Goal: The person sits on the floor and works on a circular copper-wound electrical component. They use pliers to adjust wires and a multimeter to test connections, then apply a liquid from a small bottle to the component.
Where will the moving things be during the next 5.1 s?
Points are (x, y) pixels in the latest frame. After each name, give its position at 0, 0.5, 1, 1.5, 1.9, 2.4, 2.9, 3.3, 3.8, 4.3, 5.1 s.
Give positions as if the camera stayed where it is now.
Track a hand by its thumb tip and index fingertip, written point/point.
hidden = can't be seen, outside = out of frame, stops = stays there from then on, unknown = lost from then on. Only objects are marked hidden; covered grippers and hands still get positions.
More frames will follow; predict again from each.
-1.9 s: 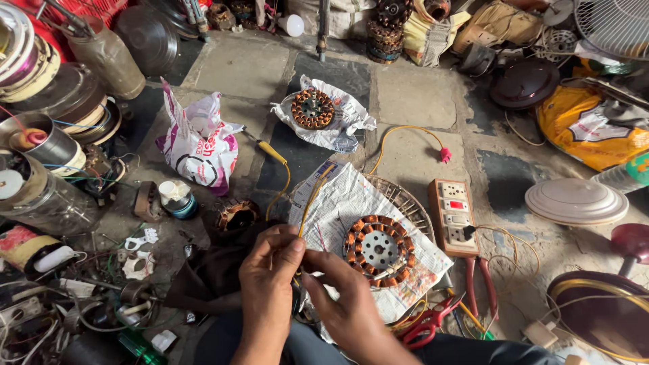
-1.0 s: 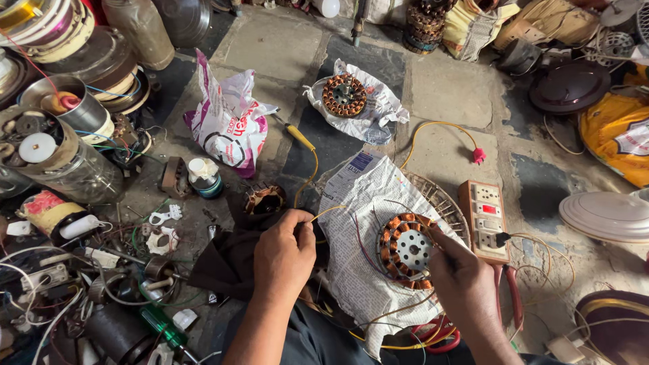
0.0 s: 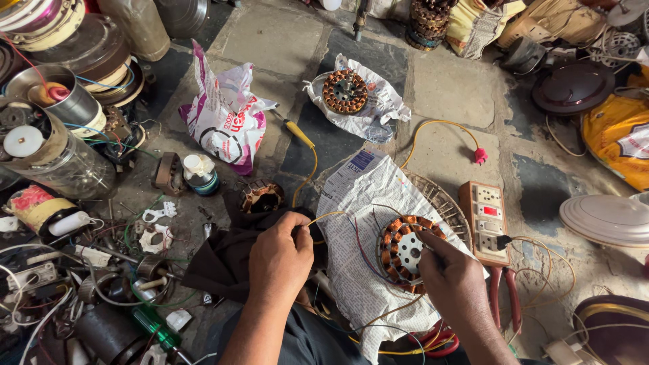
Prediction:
yellow test lead wire: (306, 225) (306, 225) (304, 226) (302, 218) (287, 235) (281, 258) (287, 228) (310, 194) (318, 199) (312, 203) (312, 214)
darker yellow test lead wire: (415, 230) (417, 230) (419, 229) (420, 228) (372, 265) (360, 295) (399, 352) (413, 346) (438, 280) (378, 236) (373, 239)
left hand: (307, 228)/(305, 223) (307, 227)/(305, 223) (305, 229)/(303, 224) (298, 221)/(297, 216) (280, 242)/(281, 234) (275, 243)/(277, 236) (287, 238)/(289, 231) (316, 193)/(304, 197) (316, 202)/(312, 201) (314, 205)/(310, 205) (312, 216)/(305, 216)
right hand: (424, 255)/(423, 235) (426, 254)/(425, 235) (425, 252)/(424, 232) (425, 259)/(425, 237) (374, 305)/(380, 276) (357, 327)/(361, 301) outside (412, 360)/(404, 350) (433, 303)/(441, 279) (387, 264)/(386, 244) (384, 265)/(383, 247)

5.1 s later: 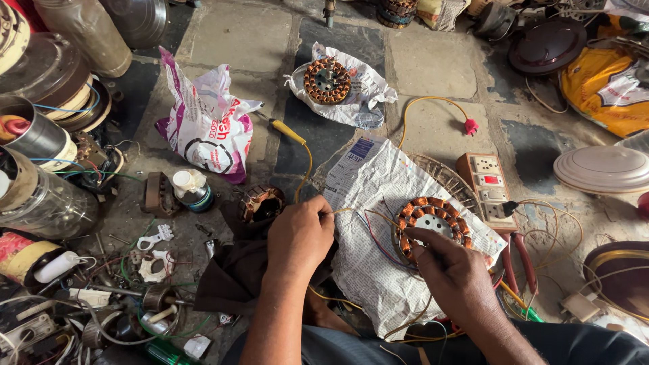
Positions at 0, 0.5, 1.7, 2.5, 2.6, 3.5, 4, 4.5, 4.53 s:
yellow test lead wire: (333, 213) (330, 213) (341, 212) (344, 213) (344, 213) (343, 218) (346, 214) stops
darker yellow test lead wire: (401, 228) (401, 230) (413, 213) (417, 213) (421, 211) (510, 303) (520, 247) (503, 254) (503, 254)
left hand: (333, 214)/(326, 216) (327, 212)/(323, 215) (340, 213)/(335, 213) (344, 215)/(338, 214) (344, 214)/(339, 213) (345, 222)/(339, 219) (347, 220)/(341, 215) stops
right hand: (418, 252)/(412, 234) (418, 253)/(412, 234) (430, 238)/(423, 218) (430, 237)/(424, 218) (431, 236)/(425, 217) (513, 333)/(512, 313) (533, 268)/(522, 255) (522, 268)/(508, 257) (522, 269)/(509, 258)

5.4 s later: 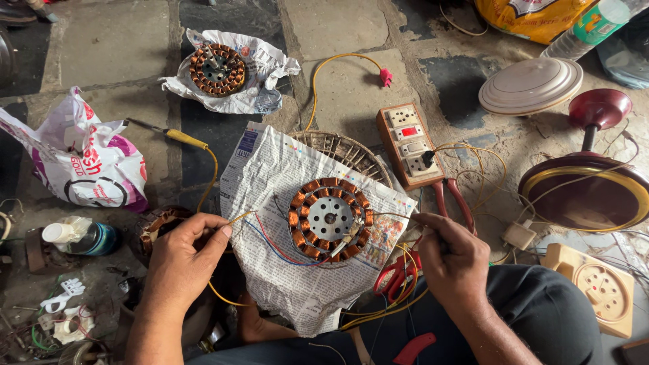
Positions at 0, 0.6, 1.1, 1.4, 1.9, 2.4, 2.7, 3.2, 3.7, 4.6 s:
yellow test lead wire: (229, 223) (195, 212) (284, 280) (296, 262) (297, 241) (293, 242) (293, 241) (292, 243) (294, 239) (296, 237)
darker yellow test lead wire: (409, 216) (423, 218) (307, 286) (312, 276) (304, 241) (301, 241) (300, 239) (298, 241) (300, 238) (302, 233)
left hand: (228, 230)/(227, 227) (196, 221)/(194, 223) (293, 291)/(304, 277) (304, 275)/(316, 279) (322, 242)/(313, 239) (341, 247)/(302, 235) (340, 248)/(304, 236) (338, 251)/(304, 237) (340, 251)/(306, 236) (341, 248)/(306, 228)
right hand: (430, 233)/(419, 217) (437, 225)/(431, 210) (313, 306)/(320, 299) (321, 303)/(323, 289) (372, 246)/(370, 218) (366, 244)/(362, 221) (365, 249)/(359, 224) (382, 237)/(380, 219) (368, 229)/(365, 218) (367, 227)/(367, 214)

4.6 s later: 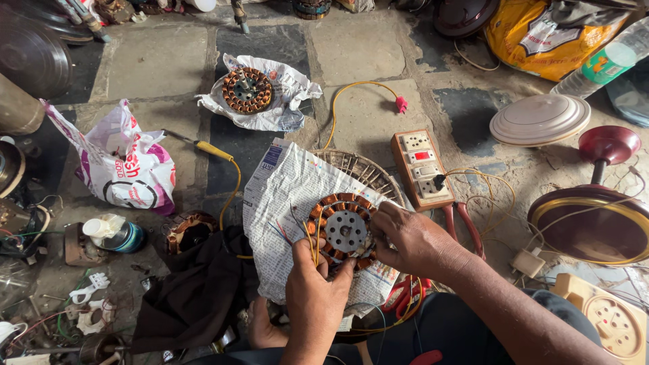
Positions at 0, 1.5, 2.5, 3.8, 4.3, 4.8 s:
yellow test lead wire: (311, 248) (220, 246) (304, 271) (231, 239) (237, 237) (237, 237)
darker yellow test lead wire: (317, 244) (412, 244) (351, 302) (419, 241) (417, 243) (415, 246)
left hand: (353, 261)/(321, 240) (222, 260)/(225, 255) (310, 282)/(310, 279) (234, 251)/(229, 236) (241, 247)/(237, 232) (241, 247)/(238, 232)
right hand: (379, 243)/(379, 231) (429, 264)/(419, 247) (359, 299)/(362, 295) (434, 255)/(426, 241) (430, 255)/(426, 244) (432, 257)/(423, 248)

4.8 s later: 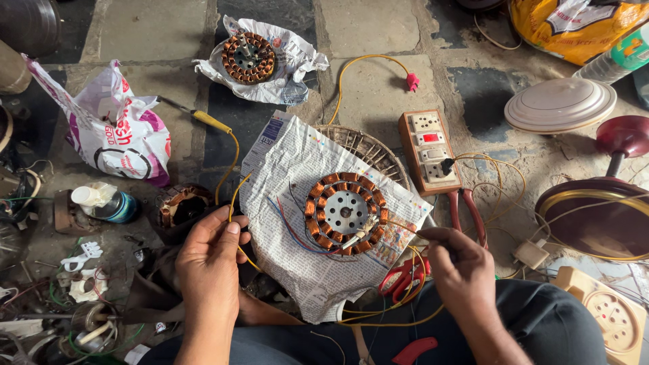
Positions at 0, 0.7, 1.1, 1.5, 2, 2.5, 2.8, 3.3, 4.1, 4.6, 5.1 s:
yellow test lead wire: (230, 215) (239, 210) (254, 192) (260, 186) (264, 188) (256, 186) (242, 193) (246, 201) stops
darker yellow test lead wire: (416, 232) (408, 221) (407, 223) (406, 222) (402, 223) stops
left hand: (234, 225)/(232, 209) (239, 221)/(237, 211) (255, 198)/(248, 198) (261, 191)/(254, 191) (262, 194)/(256, 193) (255, 191)/(249, 190) (237, 194)/(232, 193) (245, 206)/(240, 205) stops
right hand: (433, 244)/(425, 234) (429, 236)/(415, 225) (427, 235)/(415, 225) (426, 235)/(414, 226) (420, 234)/(412, 223) (419, 231)/(412, 222) (419, 232)/(412, 221) (419, 231)/(413, 222) (420, 232)/(412, 222) (417, 233)/(410, 223) (412, 220)/(403, 219)

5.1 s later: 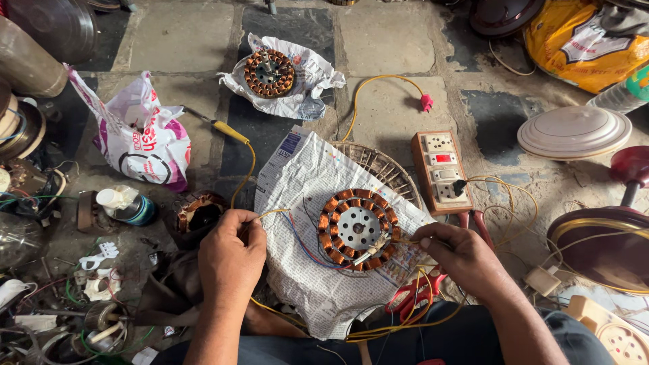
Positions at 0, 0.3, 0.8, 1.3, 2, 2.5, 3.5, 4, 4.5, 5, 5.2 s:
yellow test lead wire: (259, 216) (260, 215) (259, 217) (259, 218) (277, 198) (276, 197) (259, 202) (260, 214) stops
left hand: (258, 221)/(253, 220) (260, 221)/(255, 220) (259, 221)/(254, 218) (259, 222)/(254, 220) (274, 205)/(268, 202) (274, 205)/(268, 201) (256, 208)/(253, 203) (253, 217)/(253, 214) stops

